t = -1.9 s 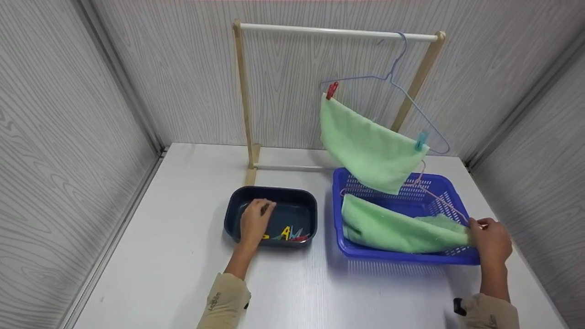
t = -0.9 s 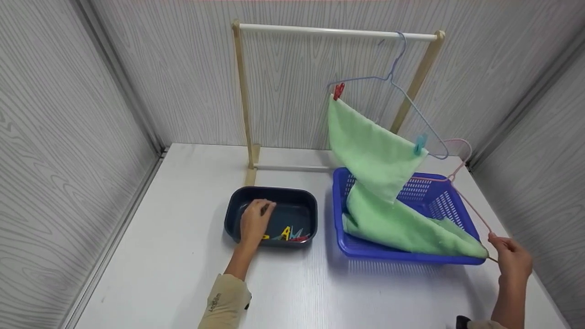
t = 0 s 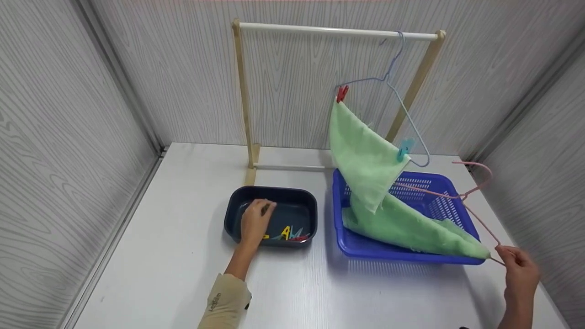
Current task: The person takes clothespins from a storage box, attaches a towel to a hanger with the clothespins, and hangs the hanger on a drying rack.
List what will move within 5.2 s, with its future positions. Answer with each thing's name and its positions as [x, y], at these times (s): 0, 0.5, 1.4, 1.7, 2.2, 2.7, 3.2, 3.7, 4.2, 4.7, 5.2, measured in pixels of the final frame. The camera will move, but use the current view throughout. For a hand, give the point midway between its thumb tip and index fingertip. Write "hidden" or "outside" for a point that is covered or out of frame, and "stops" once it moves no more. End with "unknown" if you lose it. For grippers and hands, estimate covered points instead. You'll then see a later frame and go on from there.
pink wire hanger: [459, 197] [436, 214] [406, 187] [399, 171] [383, 145] [374, 137] [365, 140] [362, 140] [355, 136] [340, 145] [351, 139]
light green towel: [409, 228] [406, 232] [403, 228] [403, 221] [396, 204] [373, 200] [365, 202] [362, 201] [362, 193] [365, 201] [355, 194]
light blue clothespin: hidden hidden hidden [265, 201] [268, 187] [280, 179] [283, 177] [281, 175] [280, 176] [282, 178] [274, 174]
left hand: [272, 200] [272, 200] [271, 197] [272, 191] [273, 177] [279, 174] [276, 173] [276, 171] [275, 172] [276, 174] [270, 170]
right hand: [493, 240] [486, 241] [465, 215] [468, 198] [463, 174] [448, 168] [439, 169] [434, 169] [441, 167] [438, 160] [438, 167]

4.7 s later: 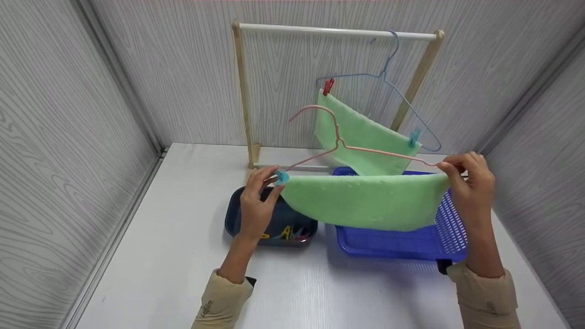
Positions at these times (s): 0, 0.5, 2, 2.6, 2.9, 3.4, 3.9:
pink wire hanger: [340, 144] [351, 138] [369, 133] [367, 133] stops
light green towel: [366, 200] [356, 193] [345, 200] [343, 199] stops
light blue clothespin: [282, 177] [275, 174] [262, 167] [260, 169] stops
left hand: [277, 173] [271, 170] [257, 162] stops
right hand: [437, 158] [438, 165] stops

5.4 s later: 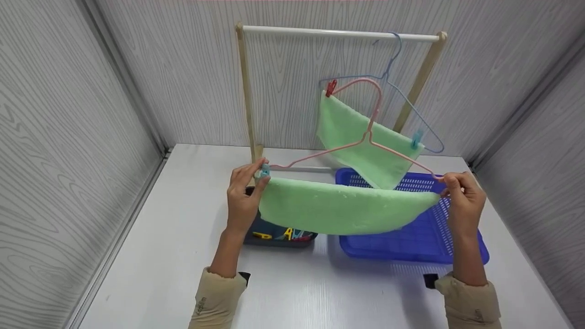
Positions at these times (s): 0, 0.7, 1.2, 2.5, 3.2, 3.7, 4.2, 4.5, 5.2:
pink wire hanger: [368, 138] [377, 131] [381, 126] [379, 124] [374, 131] stops
light green towel: [344, 208] [349, 200] [353, 194] stops
light blue clothespin: [265, 170] [274, 161] [281, 148] [282, 147] [278, 154] stops
left hand: [263, 166] [255, 169] [272, 193] [287, 223] [287, 224] [284, 224] [281, 223] [282, 222] [284, 219]

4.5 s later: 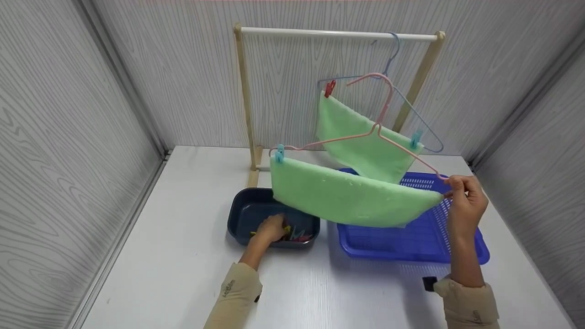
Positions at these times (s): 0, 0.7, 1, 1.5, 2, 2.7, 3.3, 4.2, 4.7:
yellow clothespin: [287, 228] [288, 224] [287, 226] [286, 228] [282, 216] [277, 209] [275, 210] [274, 203] [268, 196]
left hand: [282, 223] [284, 220] [283, 220] [279, 225] [280, 211] [276, 201] [274, 197] [271, 190] [268, 189]

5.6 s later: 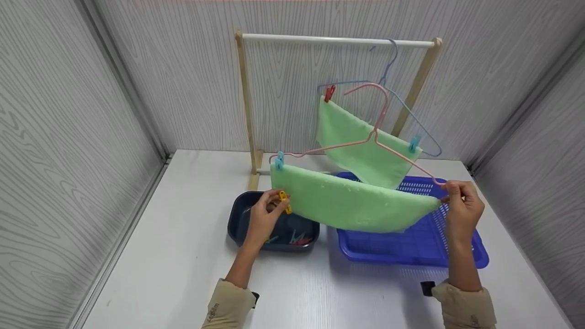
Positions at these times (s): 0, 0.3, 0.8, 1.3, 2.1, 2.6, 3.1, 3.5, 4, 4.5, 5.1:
pink wire hanger: [374, 137] [374, 137] [360, 141] [353, 138] [338, 135] [328, 138] [323, 139] [322, 138] [320, 139] stops
light green towel: [349, 202] [349, 201] [342, 203] [337, 201] [323, 200] [316, 201] [311, 201] [310, 200] [306, 200] [303, 199] [300, 200]
light blue clothespin: [280, 161] [280, 158] [270, 167] [263, 164] [249, 161] [240, 163] [236, 165] [234, 166] [232, 165] stops
yellow clothespin: [285, 202] [292, 200] [296, 196] [302, 190] [308, 185] [310, 183] [325, 179] [329, 177] [338, 176] [349, 179] [364, 184]
left hand: [283, 191] [287, 191] [292, 189] [299, 183] [307, 180] [309, 179] [324, 174] [328, 173] [339, 172] [350, 175] [366, 179]
right hand: [443, 179] [444, 179] [435, 178] [427, 176] [409, 174] [399, 175] [395, 176] [394, 176] [391, 176] stops

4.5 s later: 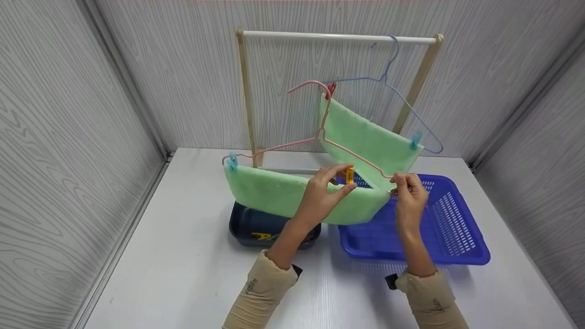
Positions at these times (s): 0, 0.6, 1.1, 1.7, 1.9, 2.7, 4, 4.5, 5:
pink wire hanger: [321, 136] [318, 138] [317, 138] [314, 140] [314, 141] [311, 143] [308, 147] [315, 146] [326, 144]
light green towel: [304, 196] [301, 197] [300, 198] [299, 200] [299, 200] [295, 203] [294, 207] [299, 206] [306, 205]
light blue clothespin: [232, 163] [230, 163] [229, 165] [227, 167] [226, 167] [222, 171] [220, 175] [225, 173] [234, 171]
yellow clothespin: [350, 175] [365, 180] [374, 185] [379, 190] [380, 190] [380, 192] [381, 191] [384, 193] [392, 195]
left hand: [351, 172] [367, 176] [377, 181] [381, 185] [382, 186] [380, 187] [378, 183] [369, 185] [347, 183]

